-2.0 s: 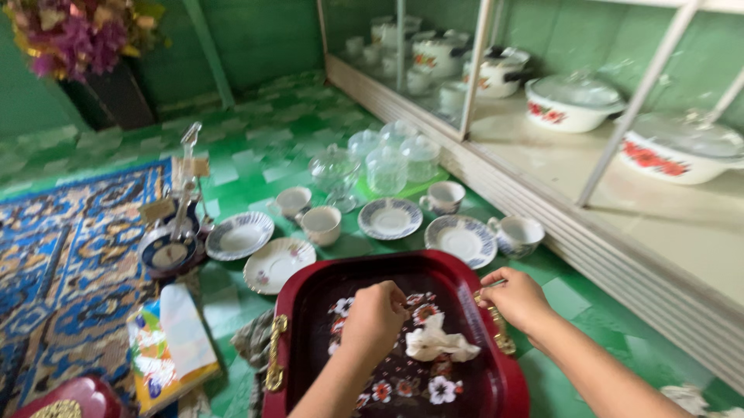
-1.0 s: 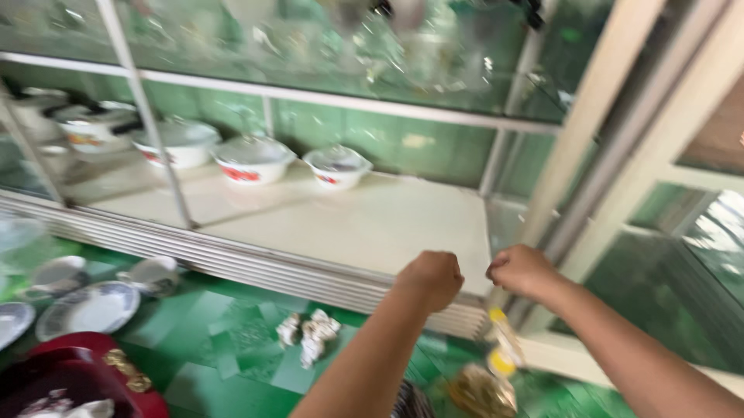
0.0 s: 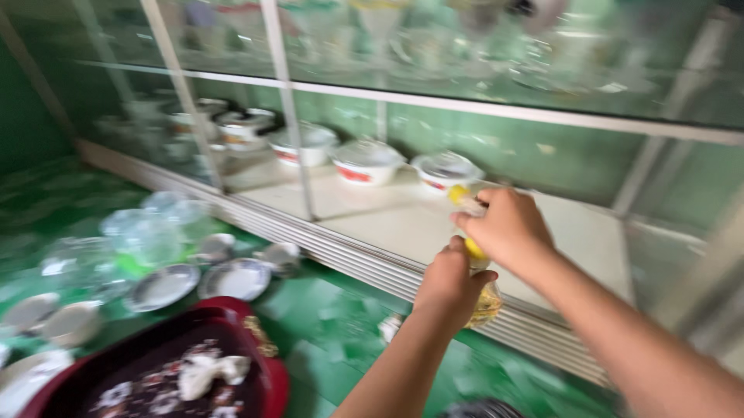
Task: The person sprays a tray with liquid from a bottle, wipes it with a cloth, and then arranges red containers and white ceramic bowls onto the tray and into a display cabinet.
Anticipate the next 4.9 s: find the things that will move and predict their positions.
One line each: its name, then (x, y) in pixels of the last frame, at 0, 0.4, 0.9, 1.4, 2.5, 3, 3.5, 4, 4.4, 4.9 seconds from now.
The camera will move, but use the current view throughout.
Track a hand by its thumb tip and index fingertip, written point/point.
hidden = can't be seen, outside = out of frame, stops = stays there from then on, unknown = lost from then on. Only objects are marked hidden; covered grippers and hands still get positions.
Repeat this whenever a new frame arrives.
spray bottle of yellow liquid: (479, 284) (279, 303) (194, 349) (163, 368) (387, 306) (616, 374) (625, 396) (593, 390) (610, 368) hidden
left hand: (495, 276)/(463, 255) (289, 268)/(281, 261) (59, 323)/(58, 323) (50, 347)/(50, 348) (351, 249)/(353, 250) (561, 302)/(559, 303) (596, 344)/(590, 343) (557, 329)/(553, 334) (435, 287)/(441, 283) (108, 292)/(111, 290)
right hand: (453, 218)/(477, 200) (247, 231)/(253, 227) (131, 280)/(149, 291) (100, 313)/(135, 331) (382, 212)/(381, 222) (594, 281)/(587, 296) (616, 323)/(618, 352) (586, 341)/(599, 342) (450, 259)/(456, 248) (198, 297)/(196, 289)

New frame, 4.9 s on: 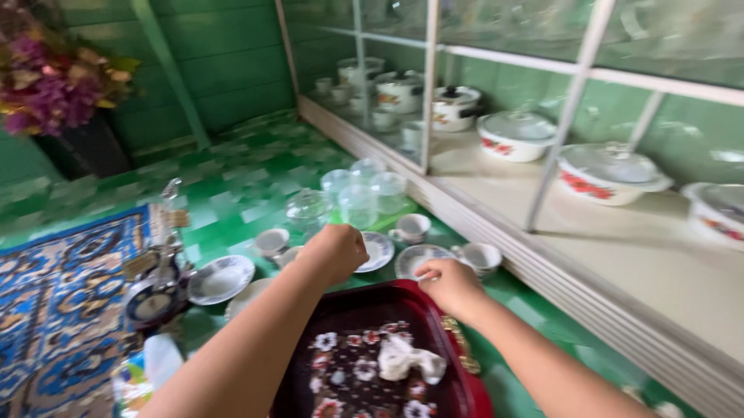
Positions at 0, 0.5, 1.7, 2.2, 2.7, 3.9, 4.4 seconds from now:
crumpled white wiping tissue: (409, 360) (388, 357) (309, 390) (310, 329) (319, 335) outside (313, 412)
left hand: (361, 257)/(359, 255) (302, 340)/(298, 335) (285, 374)/(263, 353) stops
right hand: (421, 285)/(418, 276) (400, 370)/(385, 347) (333, 393)/(315, 390) (336, 342)/(316, 331) (334, 347)/(325, 342) outside (341, 413)/(322, 415)

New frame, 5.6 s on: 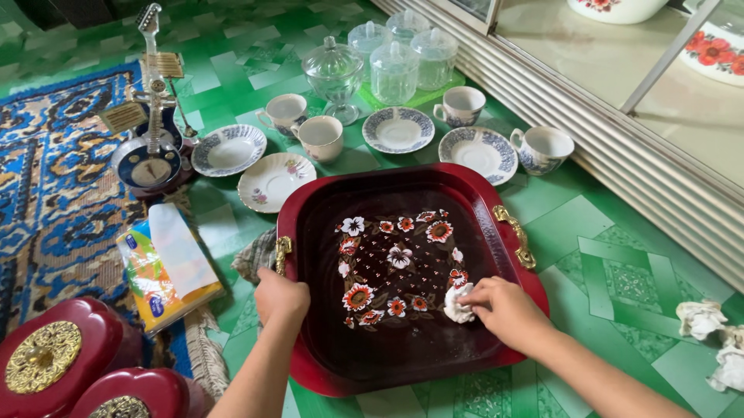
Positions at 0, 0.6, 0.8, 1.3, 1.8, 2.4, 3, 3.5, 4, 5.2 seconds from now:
red floral tray with gold handles: (405, 273) (422, 240) (436, 201) (634, 80) (728, 122) (743, 104) (554, 98) (423, 126) (413, 141) (402, 235)
crumpled white wiping tissue: (459, 303) (467, 296) (480, 266) (556, 251) (571, 245) (602, 198) (563, 221) (475, 214) (455, 227) (477, 267)
left hand: (296, 286)/(269, 277) (320, 240)/(304, 209) (328, 202)/(305, 172) (489, 124)/(514, 47) (563, 159)/(658, 70) (546, 164)/(655, 65) (435, 127)/(442, 46) (333, 143)/(317, 97) (326, 150)/(306, 107) (310, 248)/(292, 218)
right hand: (479, 310)/(460, 300) (485, 312)/(459, 292) (492, 284)/(473, 263) (558, 237)/(555, 220) (571, 231)/(567, 220) (608, 183)/(609, 170) (565, 205)/(564, 191) (485, 219)/(483, 211) (460, 238)/(453, 234) (488, 252)/(484, 253)

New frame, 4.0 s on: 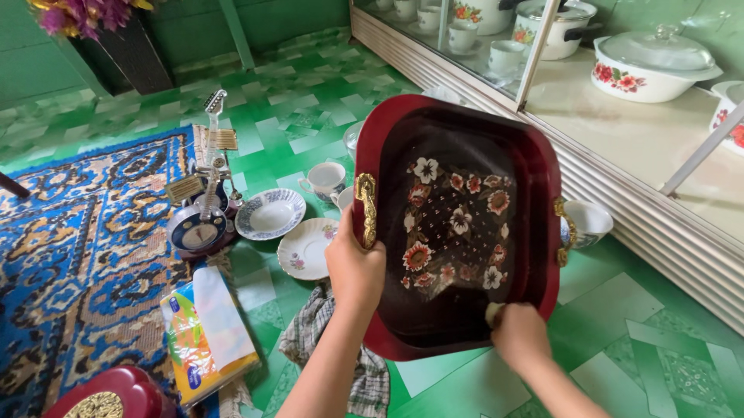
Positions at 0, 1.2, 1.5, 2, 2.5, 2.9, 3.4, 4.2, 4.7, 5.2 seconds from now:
red floral tray with gold handles: (456, 230) (440, 320) (446, 331) (503, 369) (519, 381) (511, 370) stops
crumpled white wiping tissue: (495, 313) (518, 356) (517, 360) (600, 392) outside outside outside outside outside outside
left hand: (375, 243)/(357, 201) (347, 334)/(329, 299) (351, 346)/(333, 310) (395, 386)/(369, 339) (411, 391)/(386, 349) (404, 375)/(377, 346) (398, 368)/(369, 342) (398, 372)/(370, 348) stops
right hand: (502, 327)/(494, 321) (530, 341)/(525, 341) (519, 351)/(532, 361) (589, 398)/(617, 393) outside/(618, 411) outside outside outside outside outside

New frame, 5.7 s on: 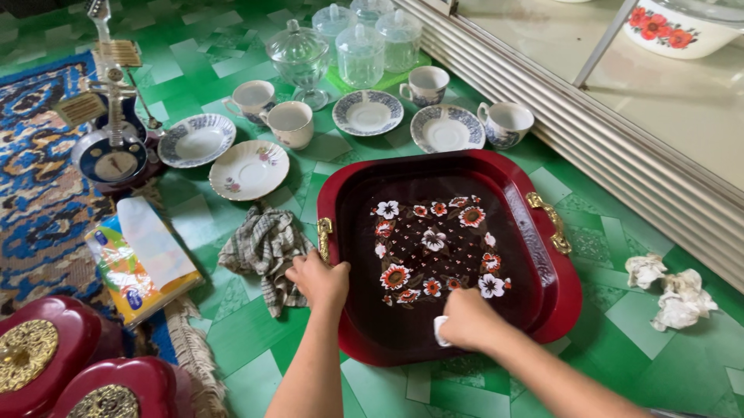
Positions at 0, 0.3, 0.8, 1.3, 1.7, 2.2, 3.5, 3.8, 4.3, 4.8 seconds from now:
crumpled white wiping tissue: (442, 331) (409, 339) (449, 339) (465, 254) (422, 269) (394, 282) (378, 251) (435, 214) (362, 258) (350, 233)
left hand: (345, 268)/(321, 259) (346, 269)/(323, 260) (345, 270)/(322, 259) (349, 267)/(322, 252) (350, 256)/(316, 247) (337, 242)/(316, 232) (335, 221)/(323, 224) (337, 215)/(319, 219) stops
right hand: (450, 326)/(460, 326) (414, 336)/(417, 338) (453, 338)/(440, 342) (462, 258)/(468, 253) (423, 281)/(423, 272) (407, 290)/(396, 275) (379, 248)/(373, 247) (444, 225)/(446, 211) (384, 265)/(364, 257) (364, 248)/(348, 234)

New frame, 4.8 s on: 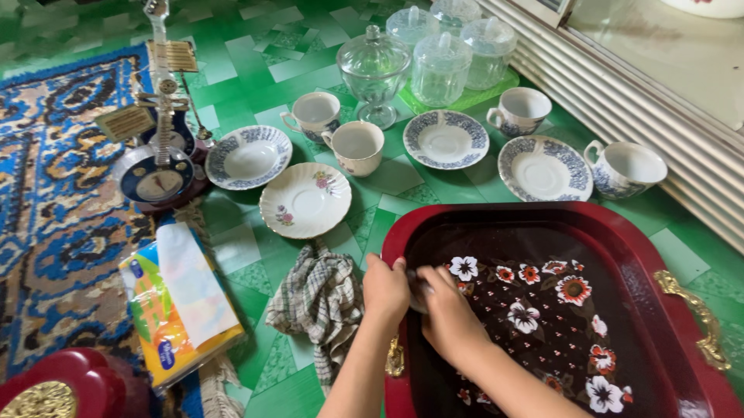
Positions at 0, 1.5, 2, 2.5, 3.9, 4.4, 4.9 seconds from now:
red floral tray with gold handles: (537, 319) (549, 337) (548, 350) (546, 357) (529, 338) (526, 338) (524, 331)
crumpled white wiping tissue: (417, 291) (428, 369) (416, 404) (490, 373) outside (616, 343) (536, 355)
left hand: (400, 257)/(380, 261) (394, 287)/(387, 306) (377, 344)/(388, 347) (385, 331)/(360, 309) outside/(546, 364) (524, 413)/(527, 338) (493, 372)/(492, 316)
right hand: (434, 313)/(414, 292) (445, 377)/(413, 362) outside/(410, 398) (501, 390)/(489, 367) outside (605, 364)/(610, 348) (540, 371)/(538, 362)

